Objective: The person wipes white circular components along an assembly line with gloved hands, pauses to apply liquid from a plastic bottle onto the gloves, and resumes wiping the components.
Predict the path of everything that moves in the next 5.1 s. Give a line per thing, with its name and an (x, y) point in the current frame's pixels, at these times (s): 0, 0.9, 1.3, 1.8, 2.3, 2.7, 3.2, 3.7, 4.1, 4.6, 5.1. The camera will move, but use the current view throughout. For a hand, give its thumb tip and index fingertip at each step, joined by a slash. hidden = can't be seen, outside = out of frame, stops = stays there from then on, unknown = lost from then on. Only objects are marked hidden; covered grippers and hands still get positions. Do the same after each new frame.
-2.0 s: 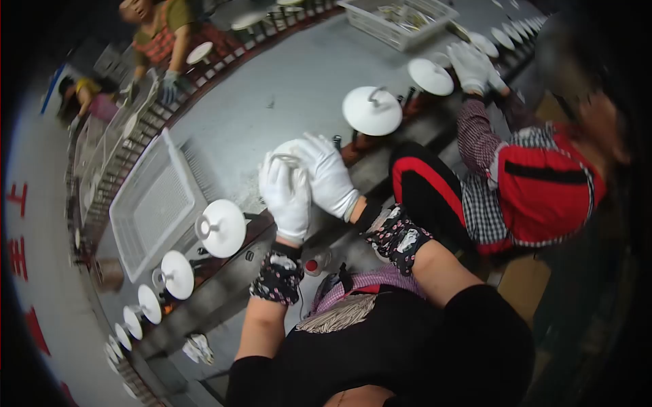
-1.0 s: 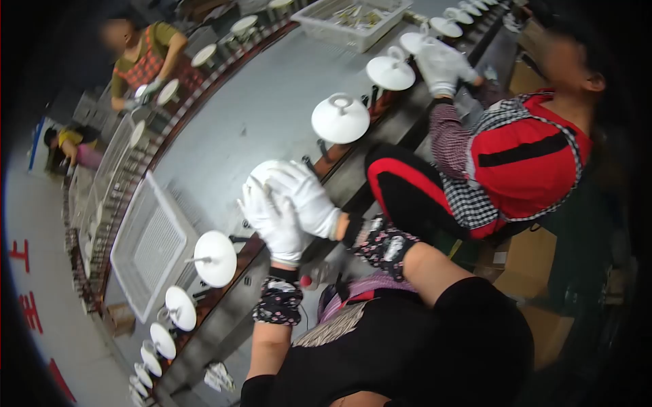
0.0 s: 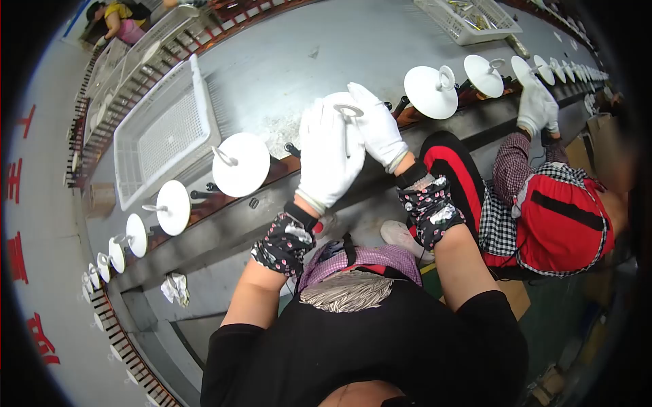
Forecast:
left hand: (355, 144)/(343, 110) (373, 97)/(365, 84) (346, 182)/(336, 152) (382, 94)/(366, 76) (348, 166)/(334, 138) (401, 117)/(385, 83) (364, 135)/(350, 106) (406, 115)/(390, 83) (367, 114)/(359, 98) (360, 171)/(355, 145) (399, 91)/(392, 84)
right hand: (347, 110)/(349, 86) (348, 100)/(347, 94) (331, 173)/(329, 142) (353, 97)/(355, 82) (336, 161)/(332, 131) (378, 97)/(386, 79) (351, 126)/(352, 103) (386, 96)/(395, 76) (347, 116)/(349, 99) (351, 159)/(349, 135) (370, 95)/(365, 91)

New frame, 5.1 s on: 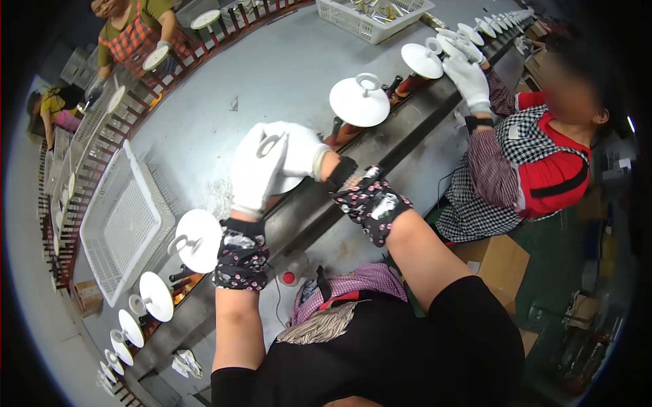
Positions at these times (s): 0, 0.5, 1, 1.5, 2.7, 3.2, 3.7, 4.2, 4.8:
left hand: (286, 142)/(278, 132) (322, 199)/(309, 173) (333, 106)/(319, 103) (322, 183)/(309, 163) (423, 105)/(410, 79) (410, 87)/(398, 71) (418, 74)/(398, 65) (398, 112)/(376, 100) (359, 77)/(343, 73)
right hand: (264, 153)/(260, 148) (304, 185)/(296, 161) (310, 118)/(306, 110) (315, 170)/(306, 154) (403, 84)/(408, 69) (410, 91)/(403, 76) (399, 75)/(389, 66) (367, 102)/(356, 88) (360, 95)/(353, 86)

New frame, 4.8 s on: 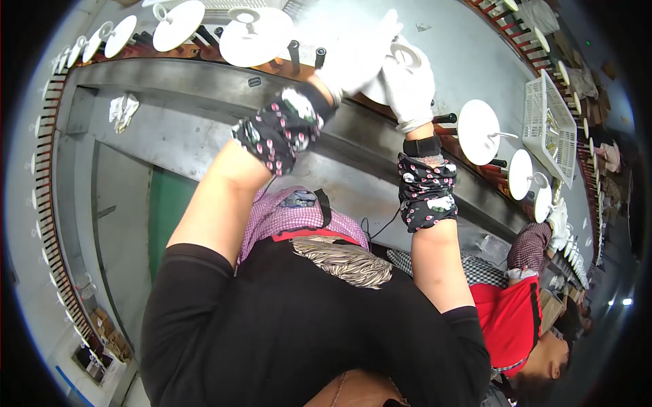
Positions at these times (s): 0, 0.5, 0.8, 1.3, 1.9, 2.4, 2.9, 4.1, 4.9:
left hand: (400, 39)/(399, 27) (396, 27)/(411, 18) (370, 63)/(373, 32) (486, 114)/(495, 81) (446, 199)/(467, 164) (516, 137)/(514, 112) (486, 212)/(505, 194) (546, 204)/(552, 188) (512, 214)/(522, 196)
right hand: (381, 57)/(390, 45) (385, 54)/(398, 36) (375, 71)/(375, 57) (460, 84)/(462, 74) (460, 174)/(481, 154) (508, 129)/(506, 119) (506, 196)/(519, 186) (539, 189)/(544, 183) (519, 193)/(525, 190)

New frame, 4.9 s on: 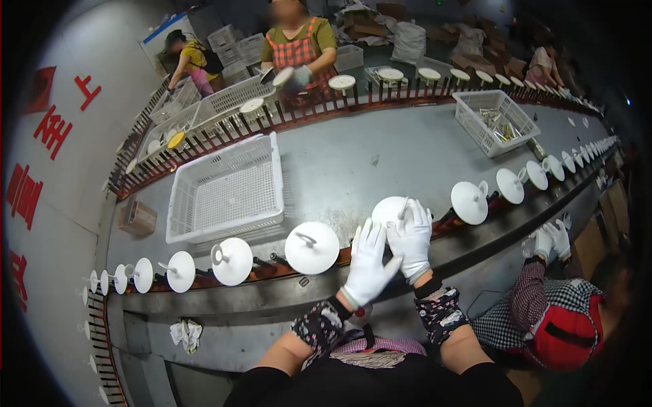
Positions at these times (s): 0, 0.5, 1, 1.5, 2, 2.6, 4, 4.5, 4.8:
left hand: (399, 257)/(382, 226) (381, 233)/(369, 210) (437, 232)/(420, 204) (426, 209)/(421, 198) (482, 217)/(472, 188) (472, 202)/(466, 181) (466, 251)/(460, 219) (439, 213)/(432, 196) (467, 257)/(468, 231)
right hand: (385, 225)/(399, 207) (368, 228)/(371, 209) (424, 208)/(433, 191) (422, 205)/(421, 195) (471, 190)/(481, 172) (471, 197)/(469, 179) (467, 209)/(478, 193) (435, 209)/(434, 196) (473, 214)/(481, 196)

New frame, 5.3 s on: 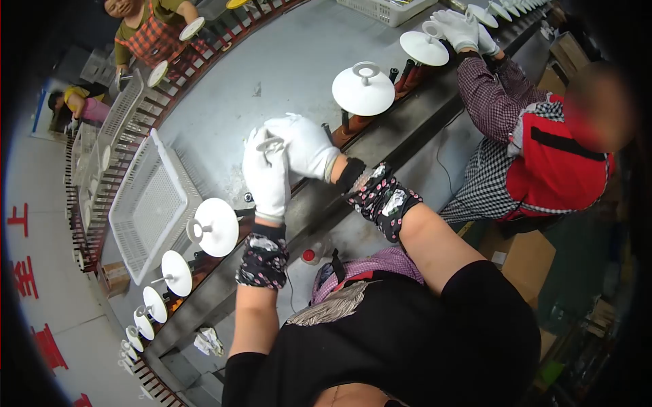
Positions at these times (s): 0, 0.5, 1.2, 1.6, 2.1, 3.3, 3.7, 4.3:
left hand: (280, 147)/(268, 131) (348, 150)/(323, 124) (406, 133)/(380, 108) (373, 75)/(354, 62) (435, 117)/(417, 85) (393, 59)/(379, 46) (456, 89)/(436, 63) (435, 84)/(423, 69)
right hand: (271, 151)/(268, 143) (331, 119)/(334, 96) (376, 115)/(366, 97) (352, 84)/(349, 77) (409, 91)/(410, 73) (390, 57)/(383, 50) (432, 50)/(441, 37) (421, 78)/(421, 59)

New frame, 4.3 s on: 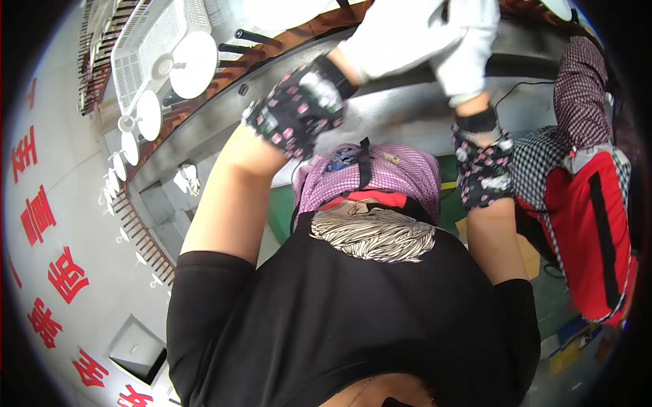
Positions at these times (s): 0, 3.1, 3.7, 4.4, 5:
clear plastic bottle with red cap: hidden (353, 114) (407, 33) (413, 62) (413, 62)
left hand: (467, 22)/outside (333, 38)/(362, 41) (369, 3)/outside outside outside
right hand: outside (382, 103)/(360, 98) (410, 54)/(401, 28) (473, 85)/(480, 60) outside

